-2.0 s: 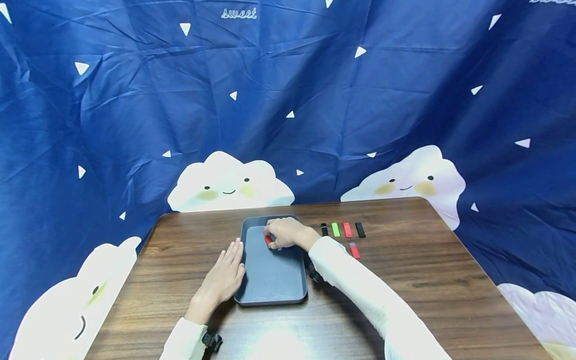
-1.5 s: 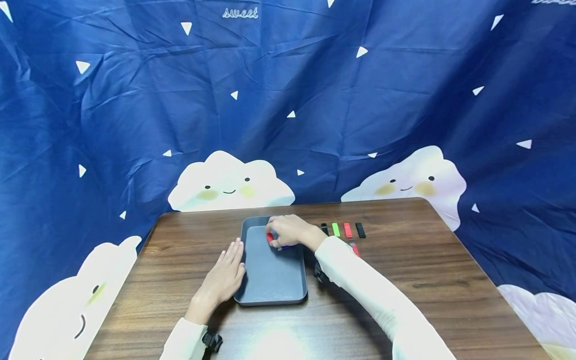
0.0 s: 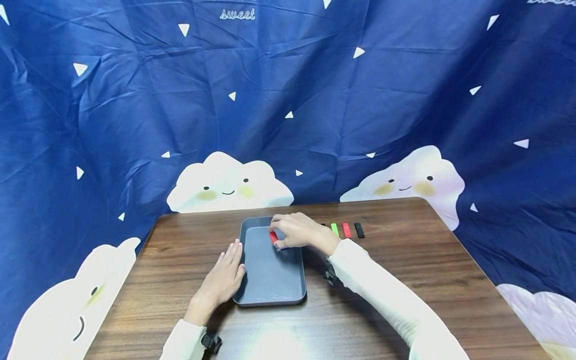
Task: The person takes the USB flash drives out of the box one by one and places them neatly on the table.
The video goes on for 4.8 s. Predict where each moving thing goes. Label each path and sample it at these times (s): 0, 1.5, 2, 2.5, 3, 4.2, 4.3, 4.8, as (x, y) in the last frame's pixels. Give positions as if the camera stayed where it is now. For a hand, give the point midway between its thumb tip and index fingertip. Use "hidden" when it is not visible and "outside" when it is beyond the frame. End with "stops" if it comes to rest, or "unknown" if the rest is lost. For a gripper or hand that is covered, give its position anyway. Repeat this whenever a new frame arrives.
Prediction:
red USB flash drive: (274, 237) (286, 235) (293, 235) (296, 235) (301, 233) (315, 230) (317, 230) (322, 231)
right hand: (279, 238) (292, 237) (298, 236) (303, 236) (307, 234) (321, 232) (322, 232) (327, 232)

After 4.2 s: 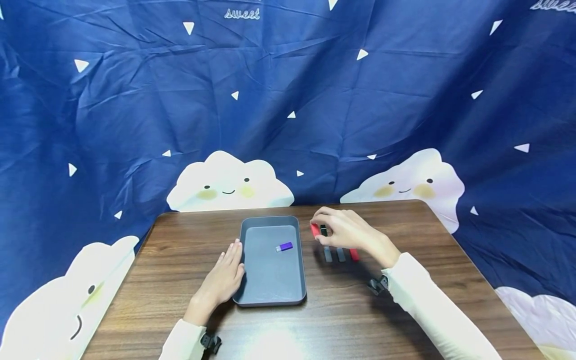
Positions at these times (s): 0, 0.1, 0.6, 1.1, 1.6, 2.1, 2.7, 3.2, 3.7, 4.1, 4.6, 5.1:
red USB flash drive: (315, 229) (317, 229) (322, 230) (327, 231) (332, 231) (338, 233) (346, 235) (352, 236) (357, 239) (362, 241) (365, 242) (366, 245)
right hand: (321, 231) (322, 231) (327, 231) (333, 232) (339, 232) (345, 233) (351, 236) (357, 236) (362, 240) (367, 241) (371, 243) (371, 244)

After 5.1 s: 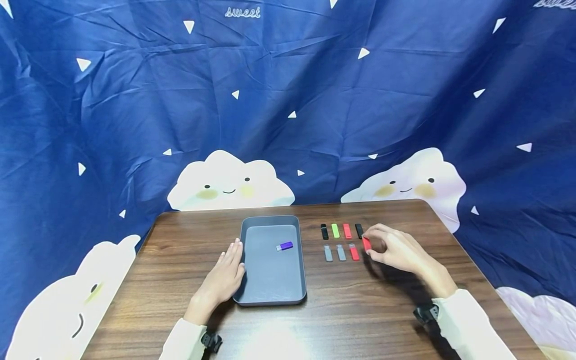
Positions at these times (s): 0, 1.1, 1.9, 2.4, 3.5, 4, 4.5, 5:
right hand: (372, 243) (373, 246) (371, 248) (371, 249) (371, 249) (371, 247) (364, 246) (350, 242)

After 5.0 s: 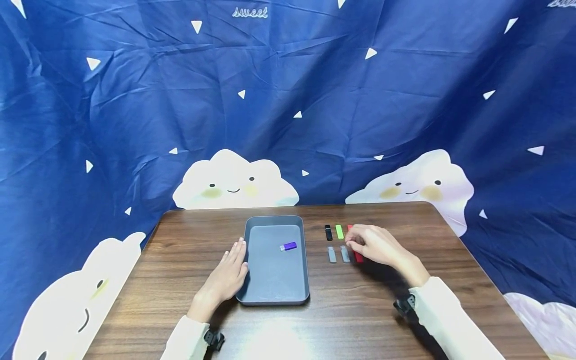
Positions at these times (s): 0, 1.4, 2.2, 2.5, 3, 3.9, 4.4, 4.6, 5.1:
right hand: (354, 244) (318, 233) (304, 235) (301, 237) (296, 239) (287, 239) (289, 244) stops

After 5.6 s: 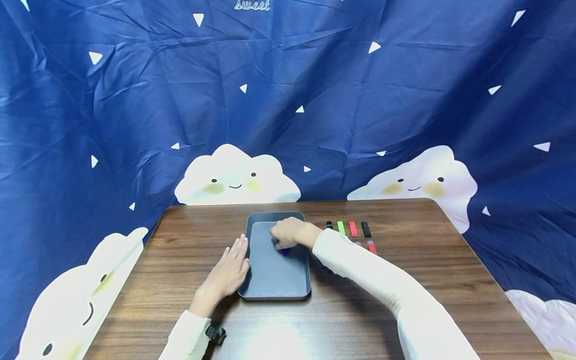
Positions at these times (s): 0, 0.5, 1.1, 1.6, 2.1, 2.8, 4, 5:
purple USB flash drive: (283, 250) (281, 249) (280, 248) (279, 248) (277, 248) (279, 248) (284, 248) (294, 241)
right hand: (285, 245) (284, 243) (286, 250) (285, 250) (283, 250) (285, 249) (290, 248) (300, 243)

